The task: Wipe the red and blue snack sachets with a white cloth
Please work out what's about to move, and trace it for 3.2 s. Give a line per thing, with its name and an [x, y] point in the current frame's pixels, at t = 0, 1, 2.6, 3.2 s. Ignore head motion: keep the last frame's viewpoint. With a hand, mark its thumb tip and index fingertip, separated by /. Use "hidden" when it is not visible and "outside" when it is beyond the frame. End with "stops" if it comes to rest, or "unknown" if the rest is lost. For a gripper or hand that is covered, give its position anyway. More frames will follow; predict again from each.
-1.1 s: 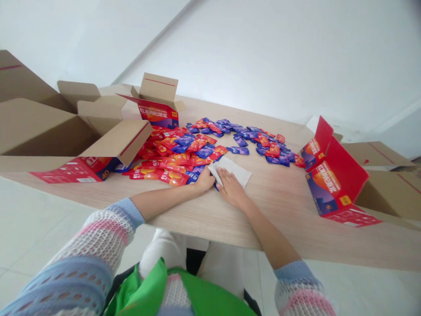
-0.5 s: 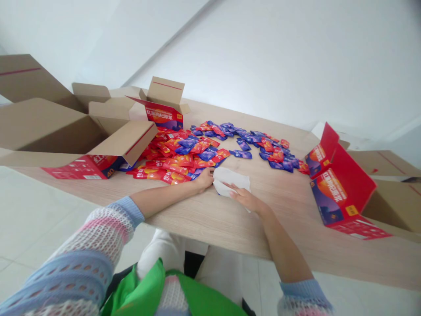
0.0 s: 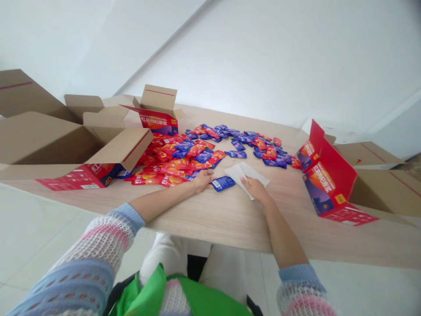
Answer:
white cloth: [246, 178] [246, 176] [260, 160] [246, 169]
blue snack sachet: [236, 154] [236, 154] [243, 153] [231, 186]
left hand: [216, 178]/[215, 171] [192, 129]/[197, 128] [239, 158]/[243, 158] [229, 187]/[232, 175]
right hand: [241, 178]/[242, 184] [239, 180]/[240, 174] [272, 165]/[271, 161] [247, 172]/[246, 165]

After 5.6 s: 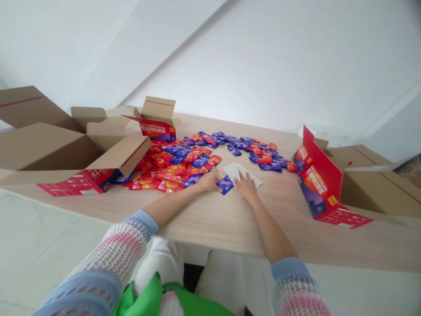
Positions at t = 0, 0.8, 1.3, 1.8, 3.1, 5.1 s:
white cloth: [241, 176] [233, 191] [255, 174] [224, 178] [237, 173] [222, 180]
blue snack sachet: [226, 184] [233, 176] [230, 186] [221, 193] [223, 186] hidden
left hand: [222, 191]/[221, 167] [225, 195]/[222, 170] [226, 196]/[229, 191] [221, 204]/[222, 199] [222, 201]/[222, 201] unknown
right hand: [234, 179]/[238, 173] [234, 185]/[231, 196] [256, 172]/[256, 173] [223, 192]/[216, 185] [232, 184]/[228, 175] [225, 193]/[216, 187]

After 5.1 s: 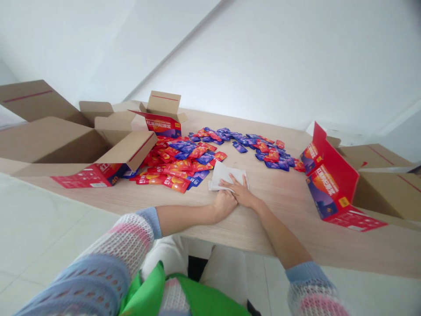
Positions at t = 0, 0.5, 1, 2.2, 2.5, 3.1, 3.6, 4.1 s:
white cloth: [227, 177] [236, 173] [241, 183] [230, 179] [245, 175] [235, 180] [227, 180] [242, 174]
right hand: [229, 190]/[221, 184] [230, 185]/[226, 175] [240, 185]/[239, 186] [223, 190]/[219, 176] [233, 183]/[231, 173] [225, 195]/[220, 179] [230, 195]/[216, 185] [237, 179]/[237, 173]

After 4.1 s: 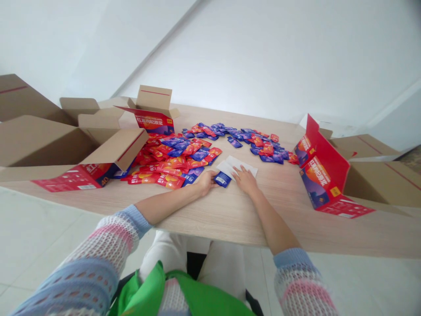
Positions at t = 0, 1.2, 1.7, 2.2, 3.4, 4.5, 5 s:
white cloth: [237, 169] [224, 183] [237, 169] [231, 170] [233, 182] [232, 182] [228, 184]
blue snack sachet: [222, 179] [227, 168] [221, 184] hidden hidden hidden hidden
right hand: [232, 174]/[233, 168] [222, 195]/[226, 202] [253, 165]/[243, 169] [224, 180]/[220, 171] [237, 174]/[237, 179] [237, 173]/[237, 177] [235, 174]/[234, 177]

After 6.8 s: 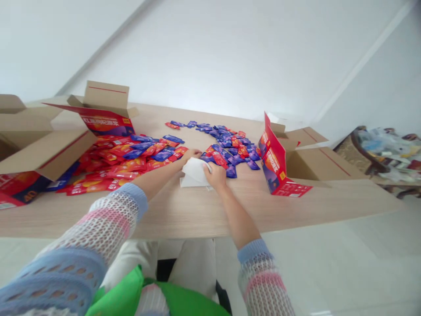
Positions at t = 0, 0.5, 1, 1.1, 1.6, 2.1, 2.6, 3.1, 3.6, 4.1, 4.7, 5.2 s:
white cloth: [196, 174] [209, 169] [208, 177] [203, 179] [190, 183] [196, 182] [215, 170] [192, 175] [209, 167] [204, 160] [195, 170] [208, 165]
blue snack sachet: hidden [196, 166] [176, 188] [171, 181] [183, 175] [185, 182] [186, 177] [178, 184] [187, 179] [186, 176] [182, 183] [187, 178]
right hand: [205, 165]/[207, 169] [225, 160]/[224, 165] [223, 160]/[219, 165] [212, 164]/[212, 167] [191, 174]/[194, 167] [194, 172]/[195, 170] [218, 164]/[221, 161] [181, 184]/[180, 176] [202, 174]/[203, 171] [207, 165]/[210, 164] [188, 180]/[187, 172] [204, 169]/[206, 165]

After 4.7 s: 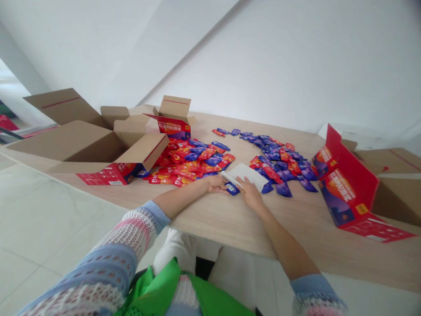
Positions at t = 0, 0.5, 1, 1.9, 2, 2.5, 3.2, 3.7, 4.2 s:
white cloth: [245, 177] [257, 174] [235, 180] [236, 178] [237, 181] [254, 176] [246, 178] [249, 171] [246, 176]
right hand: [238, 186]/[236, 179] [254, 178]/[254, 174] [230, 190]/[226, 180] [241, 184]/[240, 174] [232, 191]/[229, 179] [246, 183]/[245, 176] [239, 187]/[236, 178] [248, 179]/[247, 172] [240, 184]/[238, 176]

